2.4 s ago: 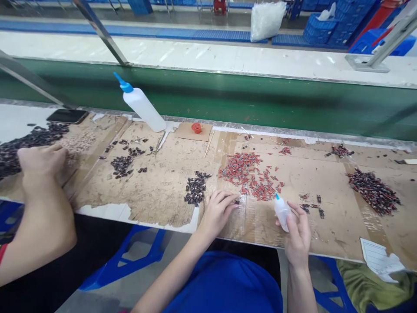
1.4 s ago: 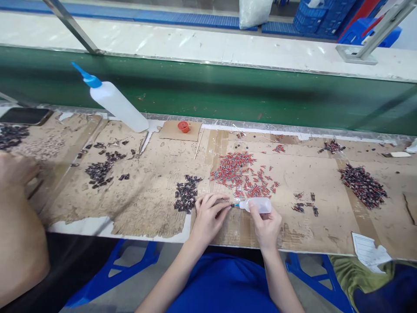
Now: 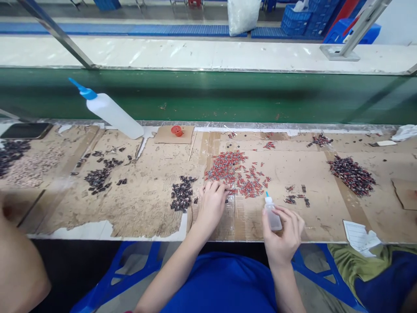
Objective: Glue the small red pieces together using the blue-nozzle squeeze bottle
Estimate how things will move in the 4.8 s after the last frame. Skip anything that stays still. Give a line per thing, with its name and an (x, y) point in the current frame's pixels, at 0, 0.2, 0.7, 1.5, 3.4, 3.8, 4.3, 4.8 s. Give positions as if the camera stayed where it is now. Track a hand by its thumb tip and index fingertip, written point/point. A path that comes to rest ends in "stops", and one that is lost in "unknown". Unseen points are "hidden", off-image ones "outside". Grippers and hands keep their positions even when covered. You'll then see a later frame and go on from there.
small glue bottle with blue nozzle: (272, 215) (269, 214) (269, 214) (269, 214) (267, 207) (254, 205) (245, 205) (246, 206)
small red piece: hidden (236, 199) (235, 204) (231, 207) hidden hidden hidden hidden
small black plastic piece: hidden hidden hidden hidden (209, 207) (222, 207) stops
left hand: (226, 191)/(229, 193) (231, 197)/(233, 201) (224, 204)/(226, 200) (226, 208)/(229, 207) (205, 204)/(207, 203) (220, 209)/(222, 207) (216, 209)/(220, 203) (217, 208)/(219, 203)
right hand: (263, 211)/(267, 211) (243, 207)/(237, 203) (237, 204)/(235, 207) (232, 208)/(229, 206) (266, 210)/(269, 203) (251, 203)/(252, 202) (240, 202)/(244, 205) (242, 201)/(245, 204)

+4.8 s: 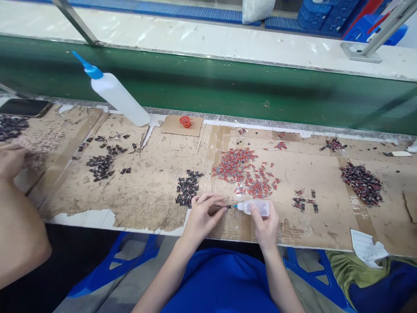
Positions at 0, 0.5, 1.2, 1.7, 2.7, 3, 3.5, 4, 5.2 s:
small glue bottle with blue nozzle: (255, 208) (257, 207) (283, 217) (268, 210) (268, 210) (268, 210) (268, 210) (268, 209) (259, 204)
small black plastic piece: (229, 207) (228, 205) (228, 204) (228, 203) (232, 208) (229, 209) (271, 205) (325, 221) (325, 221)
small red piece: hidden hidden hidden (240, 203) (234, 209) (231, 210) (275, 209) hidden hidden
left hand: (223, 207)/(226, 202) (223, 208)/(225, 204) (233, 190)/(235, 194) (228, 206)/(230, 201) (231, 211)/(233, 210) (227, 214)/(231, 211) (224, 209)/(223, 191) (190, 198)/(205, 197) (229, 203)/(233, 201)
right hand: (252, 203)/(253, 206) (255, 202)/(256, 206) (271, 214)/(276, 213) (245, 204)/(238, 202) (235, 209)/(233, 212) (233, 211)/(230, 214) (280, 215)/(276, 211) (260, 210)/(267, 204) (255, 200)/(251, 201)

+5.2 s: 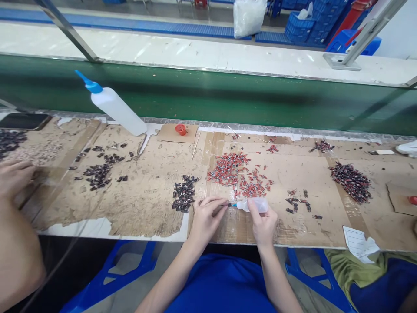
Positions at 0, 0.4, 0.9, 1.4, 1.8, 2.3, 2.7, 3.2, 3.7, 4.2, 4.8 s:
small glue bottle with blue nozzle: (253, 205) (252, 204) (255, 205) (253, 204) (254, 204) (287, 212) (277, 214) (273, 211) stops
small black plastic piece: (229, 204) (230, 205) (230, 204) (230, 205) (230, 205) (228, 207) (226, 208) (229, 211) (227, 211) (225, 208) (221, 197)
left hand: (224, 206)/(228, 204) (224, 206)/(228, 205) (225, 206)/(229, 204) (225, 206)/(229, 204) (225, 206)/(229, 205) (228, 205)/(231, 202) (228, 193)/(229, 196) (226, 202)/(229, 201) (225, 218)/(223, 209) (223, 214)/(221, 208) (221, 202)/(220, 196)
right hand: (249, 201)/(246, 203) (249, 200)/(246, 202) (252, 199)/(249, 202) (250, 199)/(247, 202) (251, 200)/(248, 202) (279, 210)/(285, 206) (273, 211)/(277, 211) (232, 205)/(229, 198) (242, 201)/(237, 195) (241, 198)/(237, 194) (239, 194)/(239, 191)

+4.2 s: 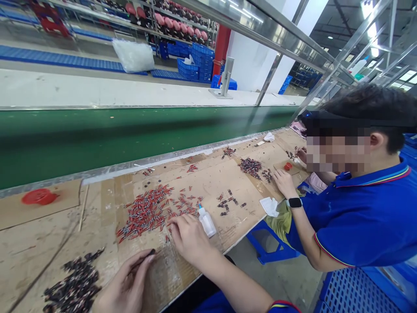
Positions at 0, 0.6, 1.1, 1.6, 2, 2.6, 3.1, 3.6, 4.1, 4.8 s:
small glue bottle with blue nozzle: (207, 223) (207, 223) (207, 223) (207, 223) (207, 223) (207, 223) (207, 223) (207, 223) (202, 216) (183, 227)
small black plastic piece: (152, 252) (138, 243) (143, 240) (144, 244) (146, 247) (140, 249) (154, 240) hidden hidden hidden
small red piece: hidden (159, 228) (151, 235) (147, 242) (149, 245) (143, 247) (157, 238) hidden hidden hidden
left hand: (150, 260)/(148, 256) (136, 250)/(137, 244) (135, 248)/(141, 239) (136, 252)/(147, 242) (142, 252)/(150, 245) (141, 250)/(141, 246) (156, 245)/(151, 234) (92, 246)/(103, 237) (134, 247)/(143, 245) (141, 258)/(149, 248)
right hand: (170, 228)/(165, 225) (158, 226)/(162, 222) (152, 234)/(149, 229) (148, 244)/(144, 246) (145, 249)/(148, 248) (141, 250)/(141, 248) (158, 241)/(152, 243) (203, 209)/(212, 202) (197, 219)/(199, 212) (177, 227)/(181, 231)

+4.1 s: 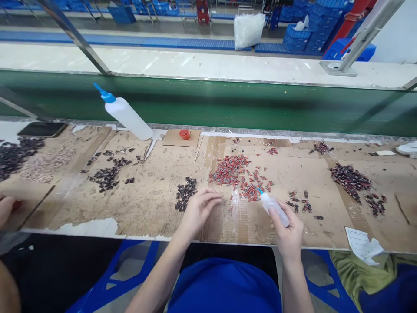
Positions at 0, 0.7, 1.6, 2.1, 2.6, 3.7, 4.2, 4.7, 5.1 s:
small glue bottle with blue nozzle: (274, 208) (255, 206) (249, 206) (247, 206) (285, 210) (259, 206) stops
small black plastic piece: hidden (223, 204) (225, 208) (225, 208) (226, 209) (222, 204) (225, 210) (227, 215) (229, 216)
small red piece: hidden hidden hidden hidden hidden (229, 204) (227, 210) (229, 215) (231, 216)
left hand: (218, 197)/(222, 199) (218, 206)/(224, 204) (220, 208)/(223, 207) (220, 208)/(223, 207) (221, 208)/(225, 206) (216, 206)/(220, 206) (221, 211)/(227, 211) (225, 217)/(231, 216) (227, 218)/(231, 217)
right hand: (269, 208)/(269, 202) (250, 203)/(249, 208) (245, 203)/(243, 206) (242, 203)/(241, 205) (275, 208)/(286, 204) (233, 207)/(225, 206) (230, 211)/(225, 208) (233, 215)/(228, 217) (234, 217)/(228, 217)

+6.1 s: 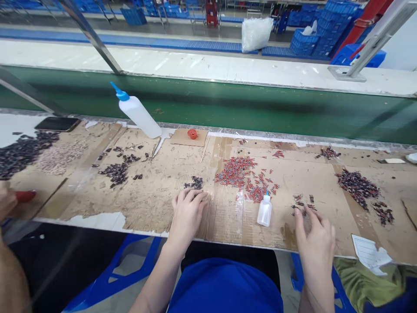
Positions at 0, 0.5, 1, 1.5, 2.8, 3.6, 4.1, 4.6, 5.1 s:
small glue bottle with blue nozzle: (265, 210) (272, 205) (264, 204) (253, 203) (261, 205) (283, 216) stops
small black plastic piece: hidden hidden (227, 204) (230, 205) (229, 205) (228, 203) (227, 202) (230, 205) (235, 208)
small red piece: hidden hidden hidden hidden hidden (241, 202) (235, 202) (232, 204) (236, 207)
left hand: (206, 197)/(210, 197) (227, 203)/(232, 202) (225, 205)/(229, 201) (226, 205)/(229, 200) (225, 205)/(229, 200) (235, 200)/(239, 202) (221, 203)/(227, 201) (227, 206)/(231, 206) (231, 207)/(236, 207)
right hand: (296, 211)/(299, 207) (265, 208)/(270, 206) (261, 200)/(259, 205) (249, 199)/(249, 201) (258, 201)/(258, 202) (243, 206)/(244, 203) (237, 203)/(234, 205) (232, 204)/(230, 207) (236, 205)/(236, 209)

